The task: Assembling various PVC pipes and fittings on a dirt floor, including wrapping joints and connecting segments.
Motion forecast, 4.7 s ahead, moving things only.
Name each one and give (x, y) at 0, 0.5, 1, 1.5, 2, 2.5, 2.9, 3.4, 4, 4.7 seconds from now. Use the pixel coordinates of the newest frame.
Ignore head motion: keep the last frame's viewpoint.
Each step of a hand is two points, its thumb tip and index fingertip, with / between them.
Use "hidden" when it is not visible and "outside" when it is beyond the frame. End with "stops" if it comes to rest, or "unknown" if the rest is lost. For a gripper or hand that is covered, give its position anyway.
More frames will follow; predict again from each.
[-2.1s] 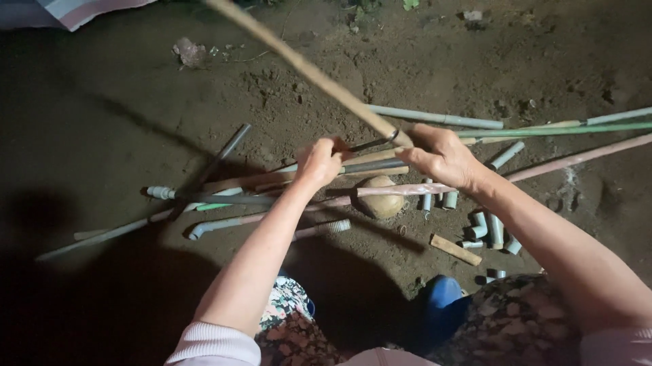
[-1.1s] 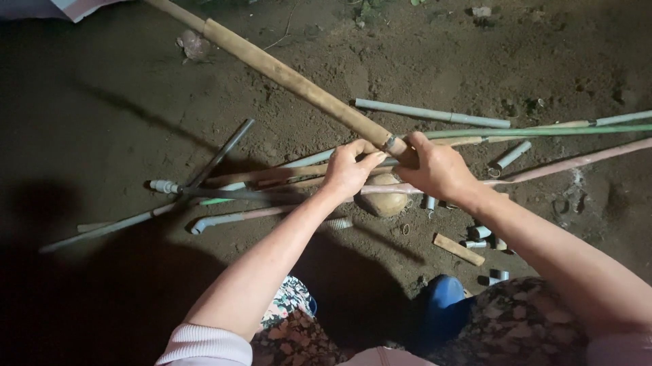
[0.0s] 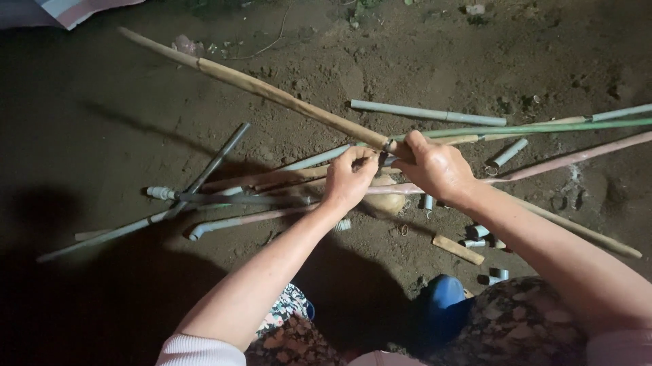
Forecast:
long two-section tan hose: (250, 83) (245, 93) (243, 68) (241, 57) (234, 73) (180, 68) (76, 134) (204, 77) (234, 170) (246, 234)
short tan hose: (514, 201) (517, 201) (481, 201) (481, 203) (476, 206) (499, 185) (521, 197) (489, 252) stops
short bright green pipe: hidden hidden hidden hidden hidden (376, 134) (265, 123) (383, 150) (420, 181) (448, 158)
black rubber strip: (385, 151) (383, 152) (391, 149) (390, 150) (379, 160) (347, 143) (254, 133) (358, 153) (369, 182) (418, 142)
left hand: (380, 158)/(375, 156) (383, 159)/(380, 160) (386, 164)/(382, 163) (382, 163)/(379, 161) (380, 143)/(371, 154) (343, 117)/(338, 126) (241, 113)/(240, 120) (352, 145)/(347, 144) (341, 180)/(343, 164) (330, 174)/(324, 154)
right hand: (395, 169)/(409, 151) (393, 170)/(407, 151) (394, 169)/(406, 162) (397, 171)/(404, 163) (389, 176)/(394, 164) (402, 166)/(414, 152) (443, 183)/(451, 169) (374, 165)/(381, 157) (390, 185)/(394, 178) (434, 156)/(430, 152)

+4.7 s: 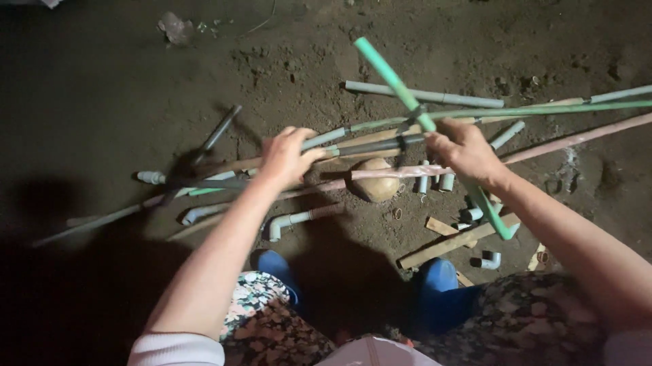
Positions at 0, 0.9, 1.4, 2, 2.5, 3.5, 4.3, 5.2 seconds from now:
short bright green pipe: (440, 139) (393, 141) (394, 146) (391, 147) (394, 149) (394, 153) (407, 165) (407, 162)
black rubber strip: (410, 123) (359, 126) (357, 132) (358, 121) (358, 116) (345, 124) (338, 137) (331, 148)
left hand: (321, 157)/(314, 136) (352, 132)/(350, 128) (351, 132)/(348, 127) (353, 129)/(350, 122) (347, 122)/(347, 118) (329, 130)/(325, 126) (312, 137)/(313, 136) (312, 149)/(306, 145)
right hand: (425, 138)/(421, 133) (375, 139)/(381, 134) (375, 137)/(378, 142) (372, 139)/(376, 135) (379, 130)/(380, 147) (371, 148)/(380, 161) (388, 162)/(402, 181) (395, 162)/(404, 168)

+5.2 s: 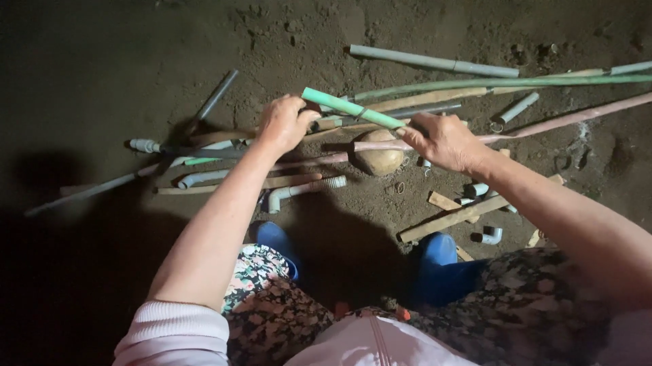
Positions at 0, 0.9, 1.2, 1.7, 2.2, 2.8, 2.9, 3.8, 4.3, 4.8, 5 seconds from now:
short bright green pipe: (413, 132) (492, 137) (490, 149) (399, 152) (296, 142) (333, 133) (349, 136) (393, 144) (368, 144) (301, 150) (290, 167)
black rubber strip: (331, 117) (226, 170) (251, 204) (262, 205) (274, 205) hidden hidden hidden hidden hidden hidden
long pink hose: (514, 134) (514, 134) (514, 134) (514, 134) (514, 134) (514, 134) (514, 134) (527, 138) (524, 116) (495, 116) (486, 115)
small green pipe fragment: hidden hidden hidden hidden (421, 110) outside outside outside hidden hidden hidden
left hand: (311, 118)/(305, 113) (218, 174)/(215, 168) (221, 196)/(220, 194) (361, 172)/(365, 141) (313, 146)/(309, 135) (343, 141)/(338, 124) (361, 141)/(355, 124) (397, 156)/(384, 154) (382, 147)/(373, 141) (294, 148)/(299, 141) (287, 165)/(291, 159)
right hand: (399, 132)/(409, 139) (479, 133)/(496, 151) (477, 156)/(493, 162) (368, 169)/(376, 160) (452, 95)/(448, 96) (522, 150)/(525, 154) (529, 146)/(529, 154) (537, 127)/(546, 135) (425, 150)/(429, 135) (424, 160)/(420, 142) (413, 169)/(406, 143)

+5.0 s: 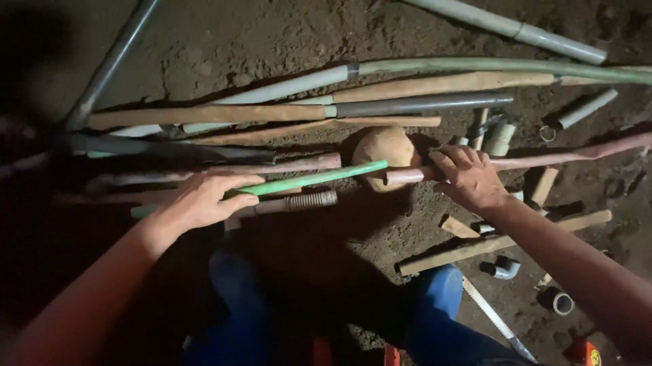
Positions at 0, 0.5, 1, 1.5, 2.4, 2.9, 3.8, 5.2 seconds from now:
short bright green pipe: (260, 189) (268, 189) (285, 185) (333, 178) (340, 183) (340, 183) (403, 170) (414, 166)
long pink hose: (586, 154) (591, 152) (598, 151) (582, 154) (567, 159) (569, 161) (611, 149) (518, 153)
pink hose with grey elbow pipe: (214, 172) (214, 172) (214, 172) (214, 172) (222, 172) (184, 139) (196, 178) (183, 184)
left hand: (255, 199)/(261, 181) (263, 201)/(269, 181) (285, 196)/(293, 174) (307, 192)/(311, 164) (231, 178)/(237, 162) (176, 157)/(174, 136) (342, 181)/(336, 177) (231, 164)/(225, 146)
right hand: (435, 190)/(432, 153) (432, 172)/(432, 154) (437, 168)/(441, 154) (433, 175)/(437, 148) (441, 200)/(446, 161) (445, 189)/(453, 156) (520, 168)/(508, 149) (454, 172)/(446, 165)

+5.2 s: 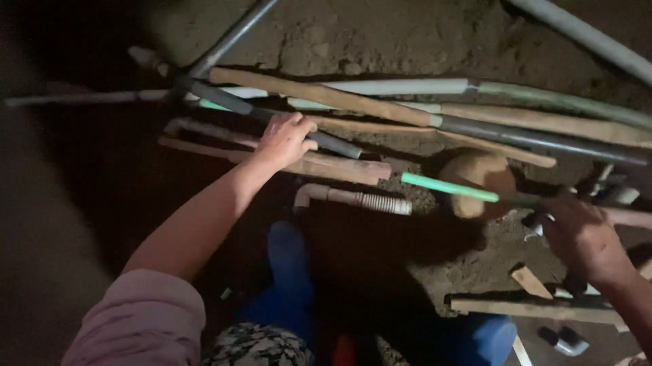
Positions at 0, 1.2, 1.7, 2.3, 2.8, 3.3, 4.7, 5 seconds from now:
long pink hose: (640, 219) outside (646, 224) (646, 224) (646, 224) (646, 224) outside outside
pink hose with grey elbow pipe: (275, 149) (285, 140) (362, 191) (331, 164) (350, 196) (332, 184) (279, 168) (293, 176)
left hand: (315, 144)/(314, 126) (300, 153)/(304, 136) (375, 203)/(385, 187) (414, 208)/(414, 199) (410, 232)/(407, 221) (393, 224)/(387, 212) (321, 179)/(327, 163) (338, 184)/(348, 163)
right hand: (547, 217)/(540, 207) (524, 222)/(519, 197) (491, 242)/(517, 202) (477, 240)/(481, 217) (449, 253)/(456, 227) (459, 249)/(459, 221) (538, 211)/(531, 195) (540, 210)/(535, 189)

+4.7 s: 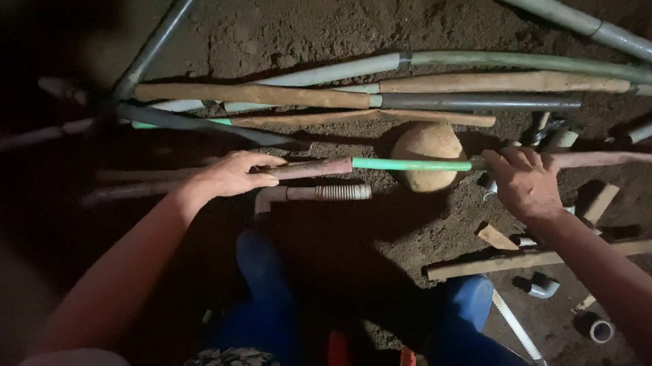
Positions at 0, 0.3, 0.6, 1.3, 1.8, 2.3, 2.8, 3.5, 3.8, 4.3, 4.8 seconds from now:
short bright green pipe: (448, 166) (447, 161) (448, 163) (445, 168) (443, 171) (430, 179) (436, 171) hidden hidden hidden hidden
long pink hose: (637, 158) (634, 159) (649, 160) outside outside outside outside outside outside outside outside
pink hose with grey elbow pipe: (224, 181) (243, 187) (242, 181) (196, 156) (216, 173) (251, 174) (257, 171) (312, 145) (348, 163) (348, 165) (344, 152)
left hand: (277, 182)/(281, 165) (296, 184)/(303, 161) (308, 176)/(312, 158) (304, 165)/(311, 151) (304, 172)/(308, 160) (352, 183)/(353, 172) (353, 178)/(357, 163) (430, 170)/(432, 160) (407, 187)/(422, 154) (385, 165)/(372, 175) (393, 165)/(388, 150)
right hand: (492, 173)/(484, 158) (494, 170)/(486, 152) (496, 171)/(487, 153) (504, 175)/(491, 169) (510, 181)/(490, 175) (467, 187)/(459, 171) (522, 164)/(527, 166) (535, 161)/(539, 150) (562, 159)/(550, 152) (533, 162)/(526, 151) (517, 159)/(517, 155)

